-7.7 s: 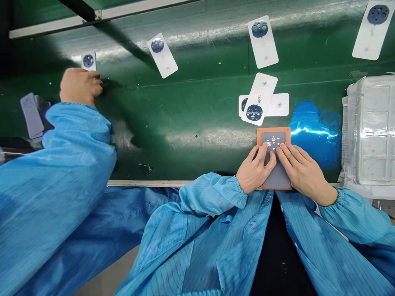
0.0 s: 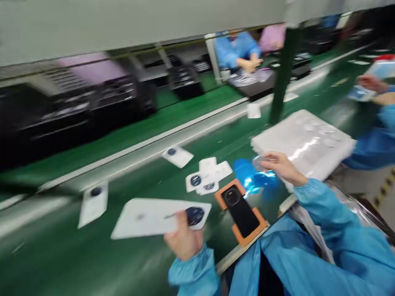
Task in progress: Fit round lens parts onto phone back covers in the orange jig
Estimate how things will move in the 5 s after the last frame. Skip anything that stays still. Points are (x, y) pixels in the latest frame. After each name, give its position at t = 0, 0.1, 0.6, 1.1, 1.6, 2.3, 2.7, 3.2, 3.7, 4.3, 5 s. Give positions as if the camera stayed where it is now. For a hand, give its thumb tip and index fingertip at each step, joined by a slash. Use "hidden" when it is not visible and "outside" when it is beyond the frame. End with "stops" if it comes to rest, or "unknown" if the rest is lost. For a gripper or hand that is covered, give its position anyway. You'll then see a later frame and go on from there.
white phone back cover with grey inner side: (162, 218) (158, 235) (172, 234) (198, 213) (210, 210) (215, 204) (201, 207) (236, 207) (238, 209) (238, 207) (248, 195)
round lens part: (260, 163) (248, 170) (227, 196) (229, 197) (229, 197) (229, 197) (229, 197) hidden hidden hidden hidden
left hand: (177, 209)/(173, 204) (170, 224)/(166, 221) (175, 235)/(187, 226) (197, 214)/(205, 201) (211, 214)/(222, 196) (218, 206)/(218, 195) (202, 211)/(203, 198) (232, 213)/(236, 201) (229, 211)/(230, 202) (232, 219)/(233, 204) (243, 205)/(239, 205)
right hand: (257, 163)/(258, 159) (249, 172)/(250, 168) (238, 200)/(227, 202) (223, 200)/(218, 199) (221, 195)/(216, 198) (222, 191)/(220, 197) (258, 163)/(262, 167) (247, 203)/(233, 202) (241, 200)/(229, 195) (246, 206)/(231, 199) (251, 193)/(252, 188)

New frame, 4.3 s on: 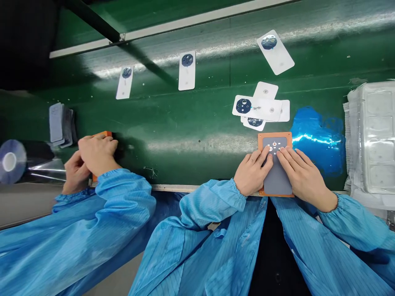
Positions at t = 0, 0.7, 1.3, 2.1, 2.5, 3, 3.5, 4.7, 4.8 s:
white phone back cover with grey inner side: (276, 165) (305, 180) (309, 182) (320, 124) (377, 24) outside stops
white phone back cover with grey inner side: (275, 52) (275, 52) (275, 52) (275, 52) (275, 52) (303, 14) (263, 139) (214, 135) (211, 136)
round lens part: hidden hidden hidden (284, 146) (313, 120) (354, 85) outside stops
left hand: (264, 170)/(271, 158) (305, 184)/(301, 182) (301, 183)/(300, 185) (284, 152)/(280, 145) (260, 123)/(258, 126) (247, 120)/(248, 122) (257, 136)/(260, 133) (229, 133)/(225, 124) (229, 137)/(226, 127)
right hand: (286, 170)/(276, 154) (312, 170)/(313, 163) (315, 164)/(294, 163) (286, 148)/(291, 147) (318, 66)/(321, 72) (303, 66)/(319, 54) (377, 119)/(376, 110) outside outside

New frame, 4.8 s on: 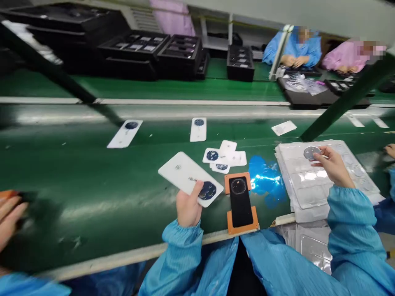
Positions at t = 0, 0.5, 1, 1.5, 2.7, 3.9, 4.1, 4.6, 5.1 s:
white phone back cover with grey inner side: (191, 178) (187, 186) (207, 183) (220, 188) (242, 195) (238, 196) (237, 196) (239, 198) (238, 195)
round lens part: (312, 153) (239, 186) (236, 187) (236, 187) hidden hidden hidden hidden hidden
left hand: (203, 179)/(199, 173) (184, 186)/(190, 178) (222, 184)/(224, 182) (228, 193)/(236, 184) (239, 203)/(246, 192) (235, 206)/(238, 194) stops
right hand: (312, 154)/(314, 153) (243, 193)/(236, 191) (241, 189)/(237, 188) (241, 182)/(237, 182) (271, 181)/(267, 181) (251, 203)/(241, 190) (252, 204)/(242, 192) (252, 203)/(242, 191) (246, 202)/(237, 187)

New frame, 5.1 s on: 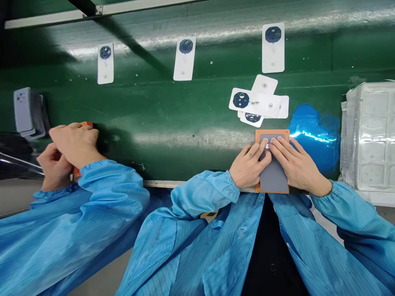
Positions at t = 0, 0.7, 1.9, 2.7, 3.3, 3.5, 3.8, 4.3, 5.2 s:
white phone back cover with grey inner side: (273, 163) (273, 163) (273, 162) (342, 191) (346, 191) (346, 187) (362, 166) (324, 118) (318, 41)
white phone back cover with grey inner side: (273, 48) (273, 48) (273, 48) (273, 48) (273, 48) (273, 48) (273, 48) (273, 48) (335, 39)
round lens part: hidden hidden hidden hidden hidden hidden (311, 170) (285, 147) (300, 46)
left hand: (262, 165)/(268, 153) (261, 170)/(267, 158) (263, 171)/(267, 156) (316, 197)/(308, 193) (320, 206)/(308, 191) (318, 198)/(312, 188) (310, 171)/(307, 162) (281, 148)/(279, 141) (246, 106)/(249, 113)
right hand: (277, 165)/(269, 146) (284, 171)/(277, 152) (279, 171)/(273, 152) (326, 175)/(324, 170) (323, 174)/(306, 162) (326, 170)/(309, 162) (305, 166)/(308, 161) (283, 148)/(286, 146) (321, 69)/(343, 61)

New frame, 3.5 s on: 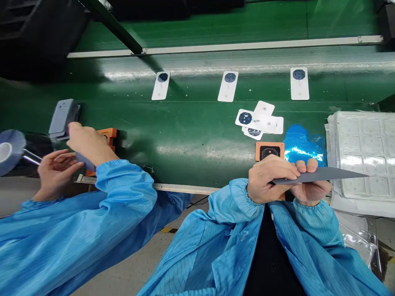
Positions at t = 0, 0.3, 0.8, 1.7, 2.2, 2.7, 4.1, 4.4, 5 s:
white phone back cover with grey inner side: (318, 175) (325, 159) (300, 130) (299, 84) stops
white phone back cover with grey inner side: (300, 84) (300, 84) (300, 84) (313, 81) (299, 139) (253, 132) (235, 136) (259, 147) (268, 142)
round lens part: hidden (294, 164) (277, 149) (287, 86) stops
left hand: (301, 186)/(297, 180) (295, 168)/(295, 163) (275, 154)/(274, 150) (249, 123)/(251, 128) (279, 144)/(285, 135) (251, 139)/(245, 135) (248, 143)/(249, 139) (259, 153)/(269, 148) (264, 156)/(271, 145)
right hand: (311, 173)/(298, 167) (294, 168)/(297, 165) (277, 153)/(279, 153) (306, 100)/(322, 95) (299, 149)/(303, 153) outside (276, 161)/(271, 158) (271, 148)/(270, 149) (275, 147)/(272, 148)

